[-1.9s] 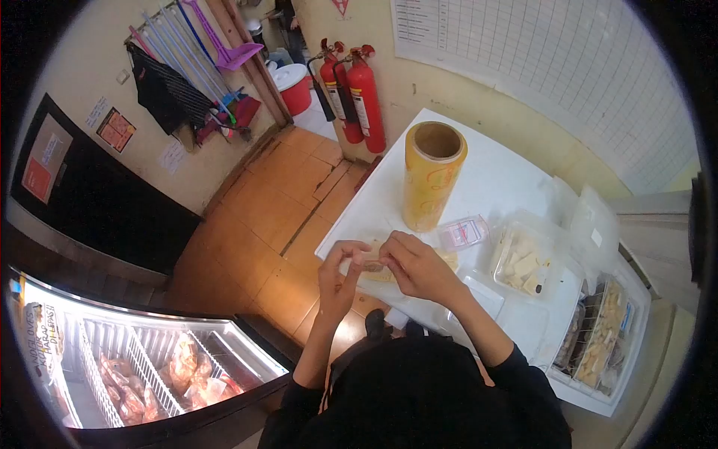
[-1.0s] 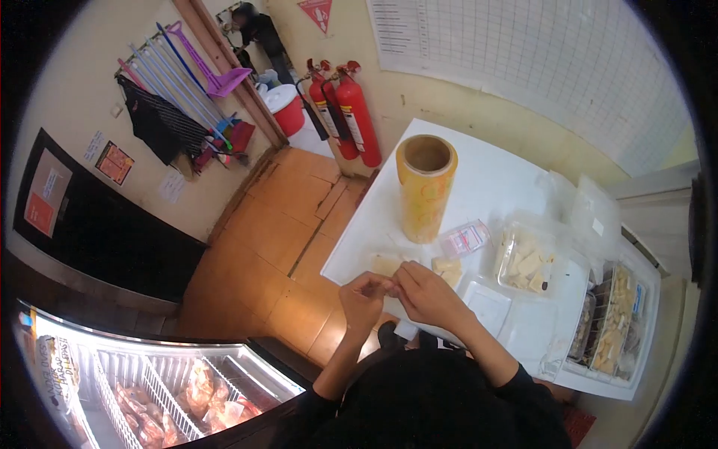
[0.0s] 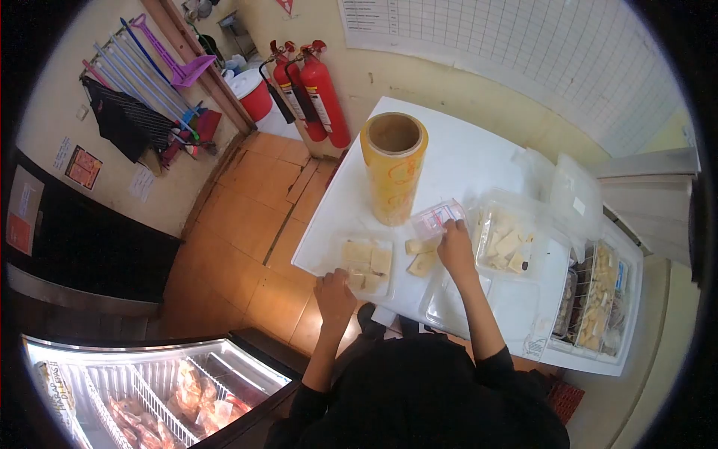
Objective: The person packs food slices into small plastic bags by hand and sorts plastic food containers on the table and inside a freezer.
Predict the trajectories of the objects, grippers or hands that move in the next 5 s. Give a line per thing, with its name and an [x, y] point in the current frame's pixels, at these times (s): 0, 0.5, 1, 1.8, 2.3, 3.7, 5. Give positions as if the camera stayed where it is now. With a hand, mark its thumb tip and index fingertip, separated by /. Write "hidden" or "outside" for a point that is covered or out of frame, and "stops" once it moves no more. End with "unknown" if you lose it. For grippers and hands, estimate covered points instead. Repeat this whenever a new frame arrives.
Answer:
small clear zip bag: hidden hidden hidden [419, 269] [388, 246] [379, 265] [440, 263]
pale rectangular food slice: hidden hidden hidden hidden hidden [416, 247] [459, 251]
left hand: [346, 285]/[346, 275] [342, 287]/[341, 285] [370, 263]/[366, 252] [416, 259]/[418, 274] [392, 264]/[383, 226] [389, 278]/[377, 244] [447, 278]/[441, 238]
right hand: [444, 239]/[444, 231] [439, 223]/[452, 210] [453, 224]/[452, 220] [423, 269]/[427, 273] [404, 244]/[406, 239] [423, 242]/[427, 240] [467, 253]/[473, 252]

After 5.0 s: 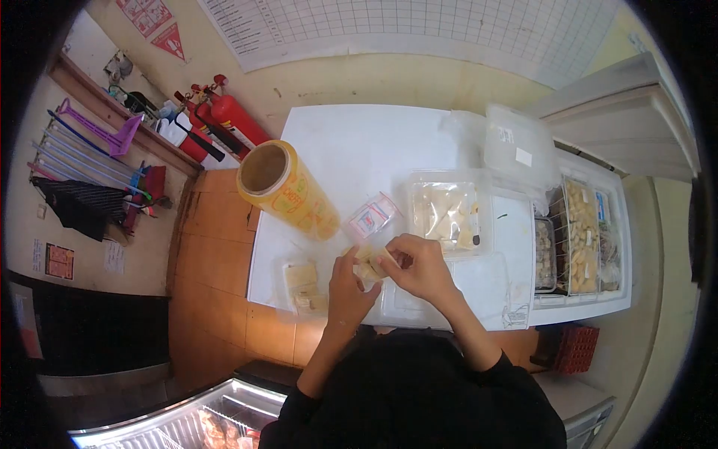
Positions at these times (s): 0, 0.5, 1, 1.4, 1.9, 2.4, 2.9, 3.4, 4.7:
pack of small zip bags with pink label: [371, 218] [371, 218] [371, 218] [371, 218] [371, 218] [371, 218] [371, 218] [371, 218] [356, 226]
small clear zip bag: [366, 273] [362, 277] [351, 279] [348, 280] [350, 279] [349, 283] [322, 291] [306, 300] [308, 302]
pale rectangular food slice: [374, 260] [363, 269] [351, 275] [347, 278] [350, 277] [351, 289] [324, 297] [308, 304] [308, 302]
left hand: [379, 284]/[358, 247] [374, 289]/[355, 253] [361, 296]/[341, 261] [362, 293]/[337, 263] [365, 295]/[343, 265] [332, 284]/[329, 283] [303, 281]/[301, 279] [291, 293]/[291, 291] [290, 325]/[283, 318]
right hand: [382, 260]/[390, 256] [363, 271]/[369, 262] [351, 276]/[358, 270] [347, 281]/[351, 270] [351, 288]/[357, 283] [352, 275]/[344, 273] [310, 287]/[313, 278] [294, 298]/[295, 290] [368, 225]/[373, 215]

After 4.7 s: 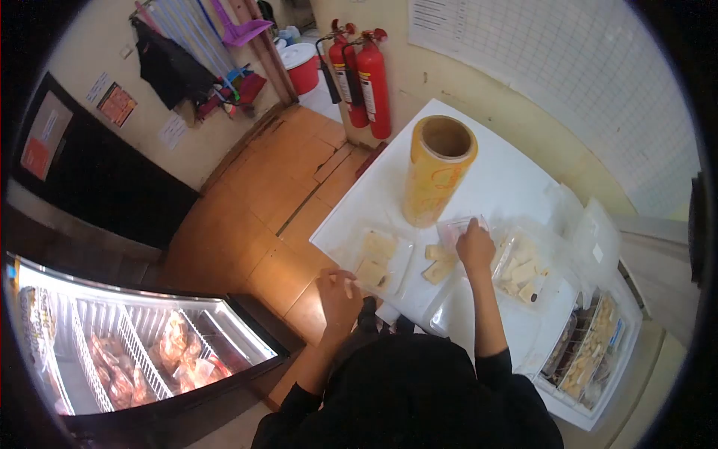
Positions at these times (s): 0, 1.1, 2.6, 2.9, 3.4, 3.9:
small clear zip bag: hidden [350, 316] [340, 308] [355, 279] [378, 264] [382, 259]
pale rectangular food slice: hidden hidden hidden [377, 243] [383, 262] [383, 257]
left hand: [351, 286]/[349, 276] [355, 324]/[357, 329] [355, 306]/[333, 297] [368, 286]/[339, 264] [390, 272]/[364, 237] [389, 266]/[369, 231]
right hand: [466, 236]/[474, 230] [349, 320]/[360, 320] [386, 242]/[372, 235] [380, 250]/[389, 237] [386, 269]/[396, 259] [380, 259]/[382, 252]

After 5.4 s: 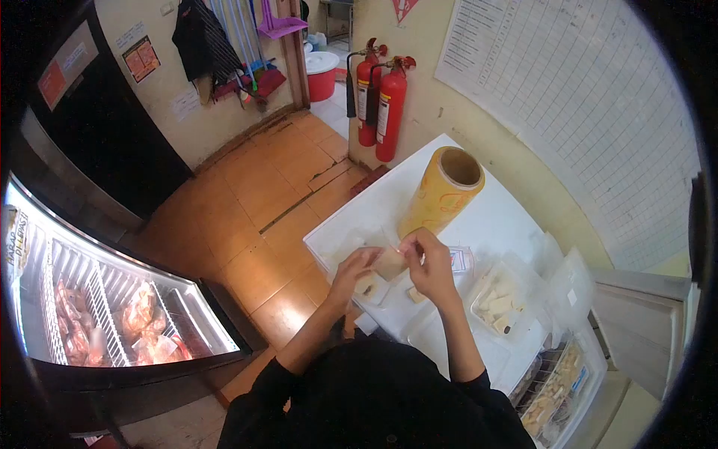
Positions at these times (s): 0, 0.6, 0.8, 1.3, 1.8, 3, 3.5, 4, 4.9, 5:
pack of small zip bags with pink label: [459, 259] [459, 259] [459, 259] [459, 259] [459, 259] [445, 258] [443, 259] [441, 260] [454, 256] [454, 256]
small clear zip bag: [388, 262] [390, 262] [389, 270] [391, 283] [379, 279] [388, 258] stops
pale rectangular food slice: [388, 262] [388, 262] [387, 270] [389, 283] [378, 282] [388, 258] stops
small clear zip bag: hidden hidden hidden hidden hidden hidden hidden hidden [443, 267] [423, 271]
left hand: [368, 254]/[378, 250] [358, 255]/[371, 255] [360, 256]/[372, 258] [371, 271]/[378, 273] [374, 272]/[375, 266] [359, 270]/[361, 268] [377, 256]/[378, 254] [360, 267]/[366, 259] [414, 261]/[427, 264] [413, 262]/[421, 259]
right hand: [405, 247]/[407, 247] [418, 247]/[413, 244] [415, 261]/[409, 252] [412, 275]/[411, 272] [387, 273]/[387, 269] [458, 256]/[471, 255] [465, 256]/[473, 254] [461, 254]/[468, 252] [445, 269]/[450, 262] [428, 279]/[433, 274]

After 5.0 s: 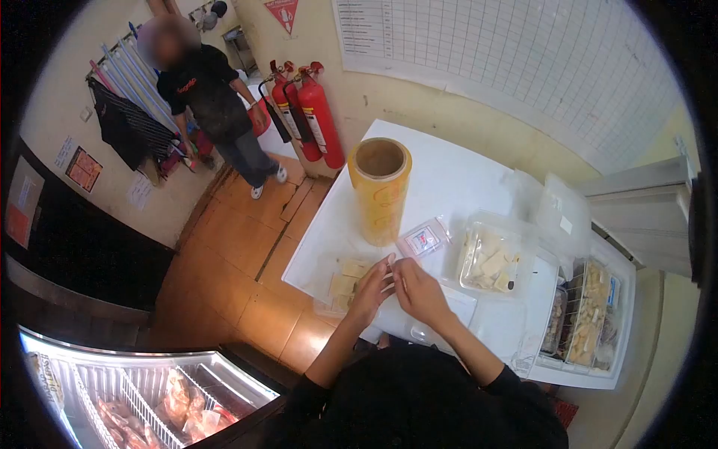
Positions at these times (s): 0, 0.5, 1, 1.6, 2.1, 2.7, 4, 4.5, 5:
small clear zip bag: [393, 269] [379, 293] [386, 307] [374, 303] [357, 316] [357, 300] [363, 280] stops
pale rectangular food slice: [404, 267] [404, 267] [404, 267] [404, 267] [404, 267] hidden [372, 278] [364, 281] [363, 277]
left hand: [380, 265]/[390, 256] [366, 287]/[367, 284] [383, 307]/[384, 310] [378, 323]/[368, 289] [368, 325]/[358, 302] [369, 306]/[353, 285] [380, 287]/[364, 265] [379, 286]/[364, 263] [359, 277]/[356, 270]
right hand: [398, 277]/[401, 270] [389, 291]/[389, 291] [385, 311]/[386, 311] [385, 301]/[386, 293] [389, 292]/[391, 290] [403, 259]/[405, 255] [378, 281]/[381, 273] [373, 290]/[375, 280] [385, 275]/[386, 271]

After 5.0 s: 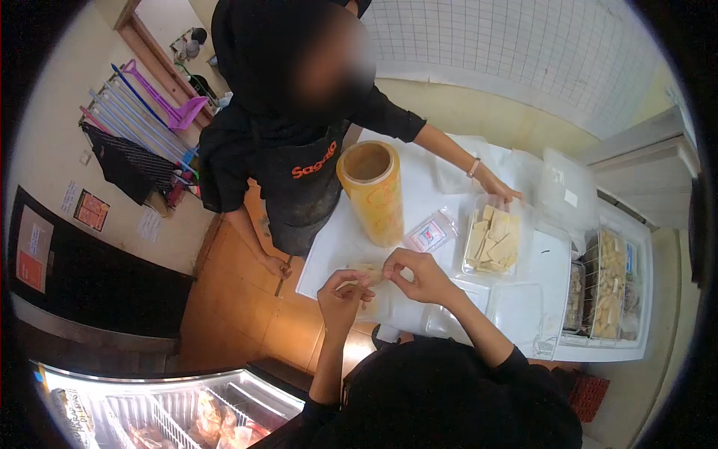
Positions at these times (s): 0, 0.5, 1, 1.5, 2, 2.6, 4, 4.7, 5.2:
small clear zip bag: [371, 282] [373, 290] [370, 286] [364, 292] stops
pale rectangular food slice: [369, 280] [373, 294] [371, 289] [367, 292] stops
small clear zip bag: hidden hidden hidden hidden hidden hidden [401, 291] [401, 300] [379, 302]
left hand: [365, 280]/[361, 274] [364, 281]/[364, 281] [352, 278]/[356, 277] [350, 294]/[349, 292] [347, 319]/[345, 315] [367, 273]/[350, 263] [393, 276]/[386, 274] [399, 308]/[389, 308] [389, 305]/[368, 278]
right hand: [390, 276]/[390, 271] [381, 284]/[379, 277] [377, 282]/[384, 276] [443, 227]/[445, 222] [449, 219]/[449, 218] [457, 215]/[456, 217] [406, 301]/[407, 299] [409, 295]/[415, 294] [387, 293]/[388, 291]

